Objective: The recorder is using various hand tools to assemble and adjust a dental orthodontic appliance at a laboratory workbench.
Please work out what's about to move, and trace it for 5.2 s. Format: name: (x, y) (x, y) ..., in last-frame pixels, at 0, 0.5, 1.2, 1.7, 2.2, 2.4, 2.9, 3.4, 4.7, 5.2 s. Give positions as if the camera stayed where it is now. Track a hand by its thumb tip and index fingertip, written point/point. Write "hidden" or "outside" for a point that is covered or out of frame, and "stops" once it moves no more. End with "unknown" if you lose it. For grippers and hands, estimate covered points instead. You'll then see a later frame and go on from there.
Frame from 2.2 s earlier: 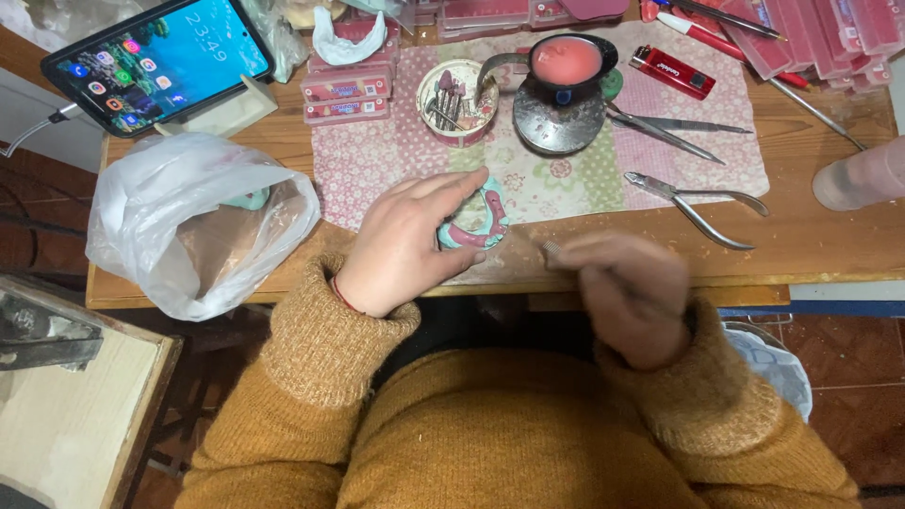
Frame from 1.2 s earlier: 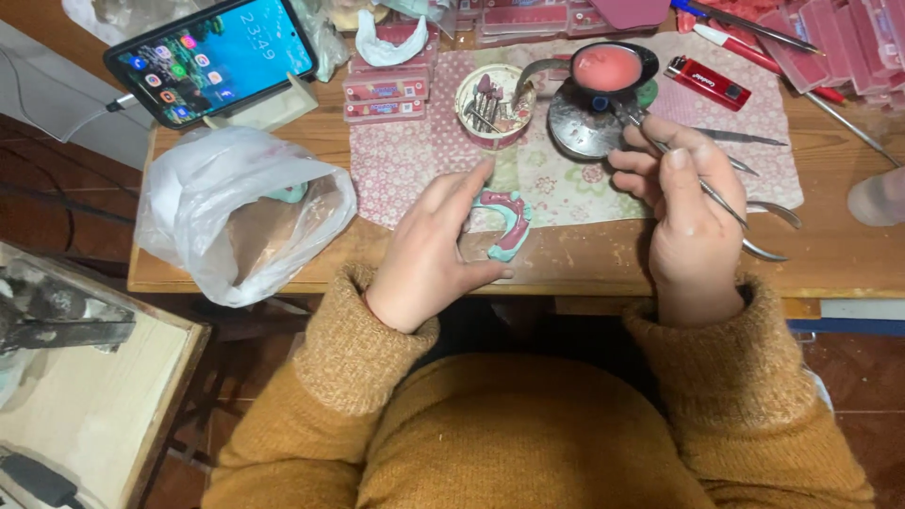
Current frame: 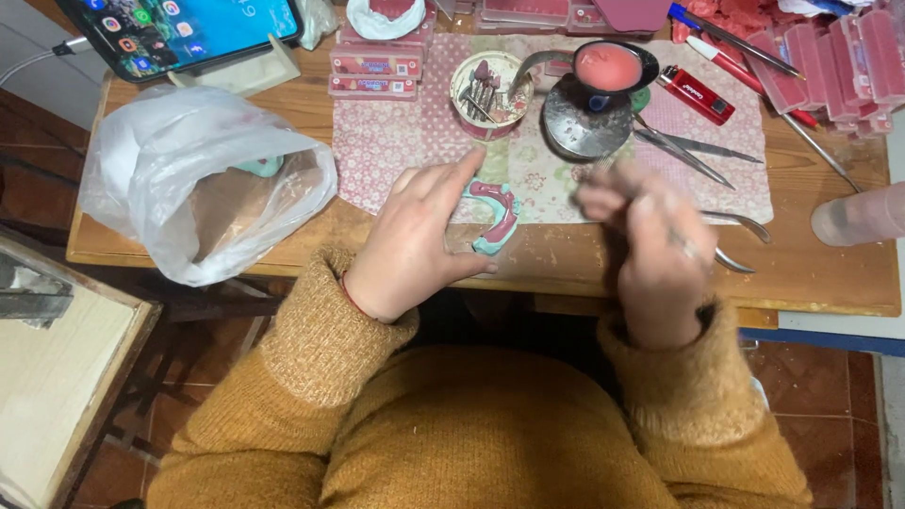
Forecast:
teal dental model with pink wax: (496, 216) (494, 219) (493, 218) (491, 209) (515, 207) (524, 206) (519, 207) (510, 210) (384, 170) (390, 166)
thin metal wax carver: (665, 230) (588, 291) (578, 295) (601, 268) (808, 230) (815, 185) (763, 190) (749, 83) (735, 109) (735, 109)
steel cutting pliers: (730, 236) (730, 236) (730, 236) (730, 236) (730, 236) (730, 236) (797, 176) (738, 71) (710, 90) (710, 90)
red lighter: (696, 93) (696, 93) (696, 93) (696, 93) (696, 93) (696, 93) (696, 93) (710, 46) (702, 44) (702, 44)
left hand: (487, 269)/(476, 147) (488, 269)/(473, 148) (487, 267)/(472, 144) (486, 261)/(469, 135) (494, 259)/(485, 131) (495, 255)/(489, 133) (494, 256)/(486, 132) (492, 257)/(483, 132) (416, 197)/(302, 94) (413, 204)/(299, 93)
right hand: (642, 205)/(618, 177) (564, 271)/(545, 261) (557, 278)/(534, 268) (583, 268)/(561, 257) (792, 268)/(802, 235) (802, 201)/(815, 193) (754, 199)/(769, 213) (732, 98)/(760, 88) (583, 314)/(582, 297) (460, 320)/(464, 254)

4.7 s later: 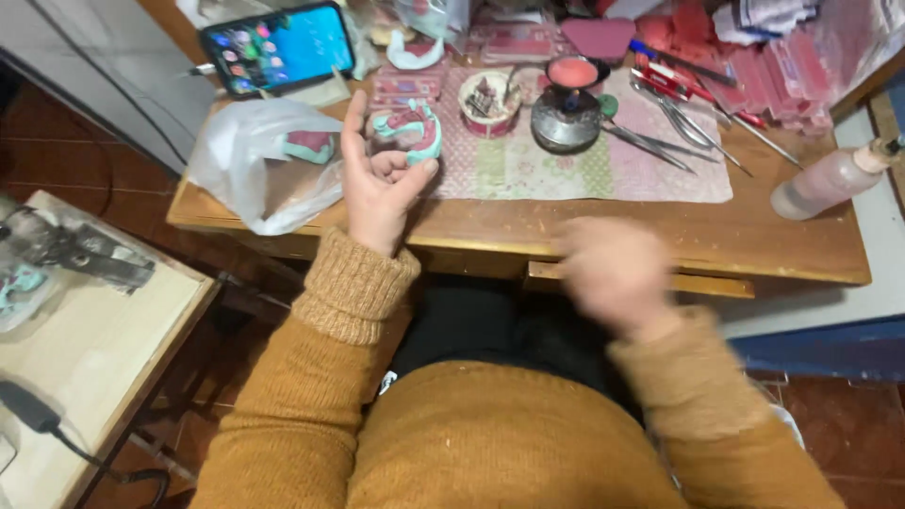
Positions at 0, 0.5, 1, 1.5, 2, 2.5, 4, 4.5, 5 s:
teal dental model with pink wax: (410, 133) (415, 130) (430, 158) (485, 175) (481, 170) (481, 170) (469, 167) (463, 176) (481, 183)
left hand: (432, 161)/(361, 89) (430, 167)/(360, 87) (444, 200)/(392, 105) (468, 207)/(467, 138) (426, 164)/(430, 143) (412, 236)/(425, 215) (414, 227)/(415, 218) (420, 228)/(409, 200) (498, 215)/(451, 146)
right hand: (560, 261)/(560, 249) (461, 270)/(465, 208) (734, 317)/(782, 322) (680, 273)/(683, 267) (556, 212)/(557, 204) (491, 213)/(512, 109) (445, 215)/(431, 192) (451, 209)/(448, 204) (531, 183)/(529, 174)

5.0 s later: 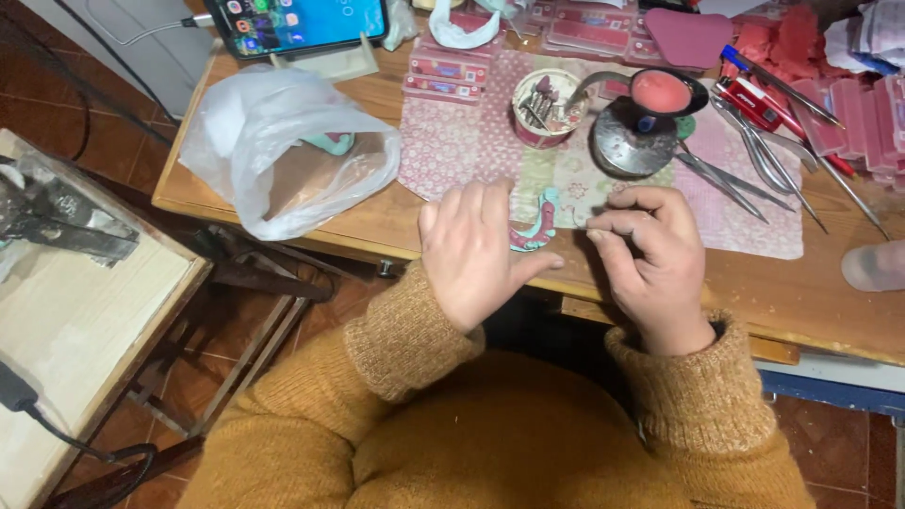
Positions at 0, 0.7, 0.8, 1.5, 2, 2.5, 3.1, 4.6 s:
teal dental model with pink wax: (537, 223) (569, 249) (565, 248) (548, 242) (555, 240) (553, 241) (558, 241) (574, 245)
left hand: (552, 264)/(508, 179) (558, 264)/(564, 212) (556, 265)/(560, 221) (541, 269)/(541, 245) (540, 266)/(538, 243) (542, 269)/(544, 243) (542, 268)/(544, 245) (567, 276)/(568, 247)
right hand: (598, 231)/(598, 221) (579, 265)/(581, 249) (578, 266)/(579, 249) (581, 256)/(569, 234) (574, 261)/(574, 241) (574, 256)/(574, 241) (577, 263)/(575, 246) (581, 263)/(597, 247)

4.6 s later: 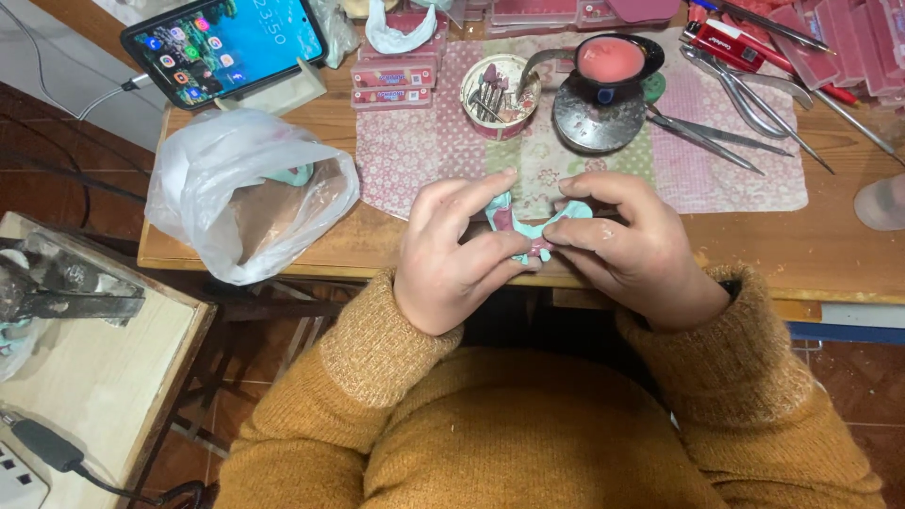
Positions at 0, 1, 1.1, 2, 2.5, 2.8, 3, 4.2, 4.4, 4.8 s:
teal dental model with pink wax: (534, 230) (542, 232) (544, 231) (539, 226) (517, 177) (510, 152) (512, 155) stops
pointed steel wax spatula: (707, 144) (707, 144) (707, 144) (707, 144) (707, 144) (707, 144) (701, 132) (694, 112) (698, 112) (700, 118)
left hand: (531, 263)/(522, 235) (540, 260)/(524, 206) (543, 262)/(520, 198) (530, 261)/(521, 175) (520, 220)/(492, 126) (513, 196)/(485, 105) (517, 196)/(487, 107) (526, 202)/(496, 110) (527, 201)/(497, 109) (524, 199)/(490, 106)
right hand: (547, 246)/(555, 229) (557, 239)/(584, 198) (558, 239)/(586, 191) (565, 228)/(586, 175) (589, 244)/(630, 246) (643, 210)/(663, 215) (737, 170)/(746, 161) (736, 93)/(702, 83) (740, 91)/(704, 85) (724, 101)/(701, 93)

